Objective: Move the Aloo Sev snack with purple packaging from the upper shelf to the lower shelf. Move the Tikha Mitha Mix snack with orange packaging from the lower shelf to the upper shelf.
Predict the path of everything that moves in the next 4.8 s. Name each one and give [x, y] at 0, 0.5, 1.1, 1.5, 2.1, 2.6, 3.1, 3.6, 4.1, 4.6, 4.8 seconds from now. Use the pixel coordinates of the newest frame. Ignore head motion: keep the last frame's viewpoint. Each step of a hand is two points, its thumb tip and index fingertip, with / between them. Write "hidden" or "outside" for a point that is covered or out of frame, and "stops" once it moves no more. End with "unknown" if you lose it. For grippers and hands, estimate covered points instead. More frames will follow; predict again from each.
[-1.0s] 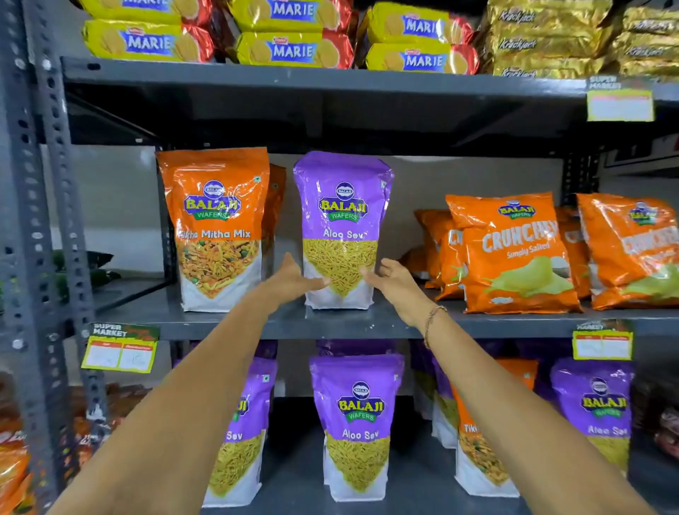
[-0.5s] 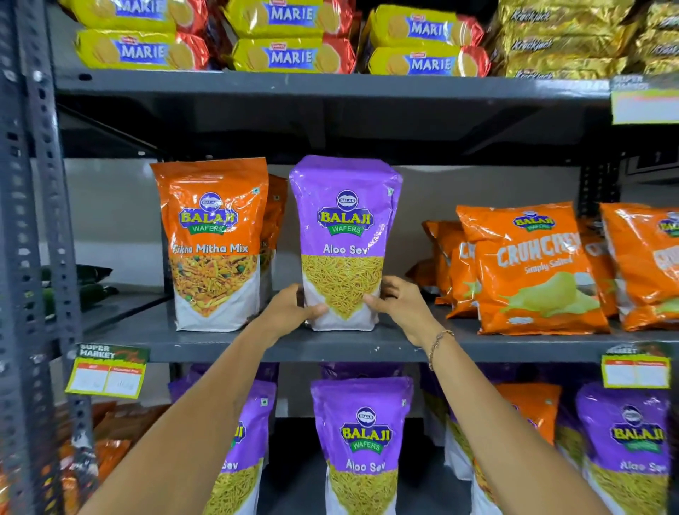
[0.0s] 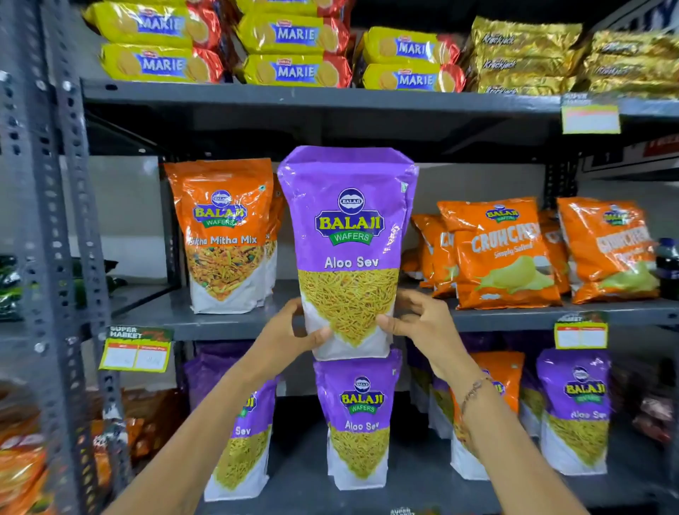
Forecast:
purple Aloo Sev snack pouch: [348, 255] [400, 412] [429, 428] [431, 419] [423, 403] [424, 418] stops
orange Tikha Mitha Mix snack pouch: [490, 409] [490, 409] [490, 409] [481, 402] [488, 405] [502, 412] [515, 417] [467, 307] [368, 218] [347, 235] [353, 239]
left hand: [331, 331]/[319, 306] outside/[381, 456] [445, 502]/[420, 513] [454, 479]/[423, 490] [449, 462]/[419, 463] [515, 474]/[460, 451] [516, 493]/[482, 464] [453, 403]/[429, 381] [353, 285]/[329, 281] [340, 290]/[317, 285] [344, 294]/[321, 293]
right hand: [378, 319]/[380, 296] [442, 506]/[442, 460] [498, 461]/[503, 453] [495, 462]/[507, 427] [499, 464]/[503, 440] [512, 471]/[514, 449] [531, 483]/[530, 455] [480, 388]/[484, 360] [370, 276]/[380, 264] [352, 282]/[361, 272] [359, 286]/[364, 276]

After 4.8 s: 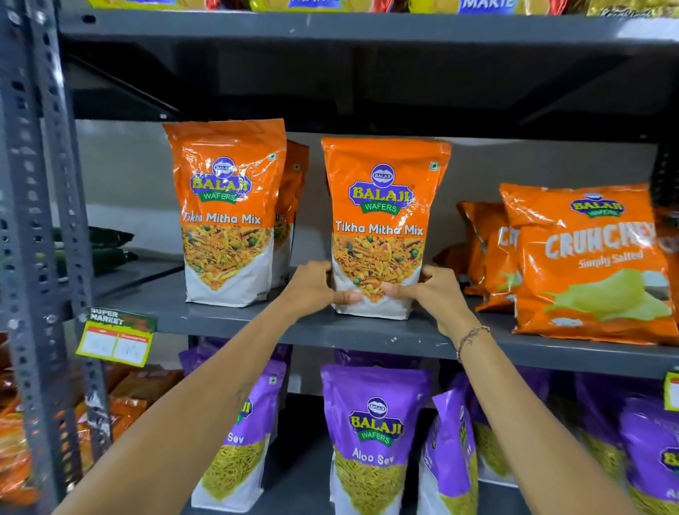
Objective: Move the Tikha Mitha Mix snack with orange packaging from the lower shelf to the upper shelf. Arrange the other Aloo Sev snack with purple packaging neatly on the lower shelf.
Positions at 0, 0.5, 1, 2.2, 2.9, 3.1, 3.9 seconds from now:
purple Aloo Sev snack pouch: [450, 459] [450, 459] [450, 459] [453, 434] [524, 455] [538, 449] [531, 447]
left hand: [362, 296]/[334, 291] [359, 298]/[339, 287] [343, 287]/[322, 273] [490, 512]/[431, 487] outside/[494, 495] outside/[508, 489] outside/[509, 482]
right hand: [380, 289]/[390, 276] [377, 288]/[389, 271] [401, 279]/[409, 269] outside/[508, 511] outside/[537, 505] outside/[544, 499] outside/[537, 494]

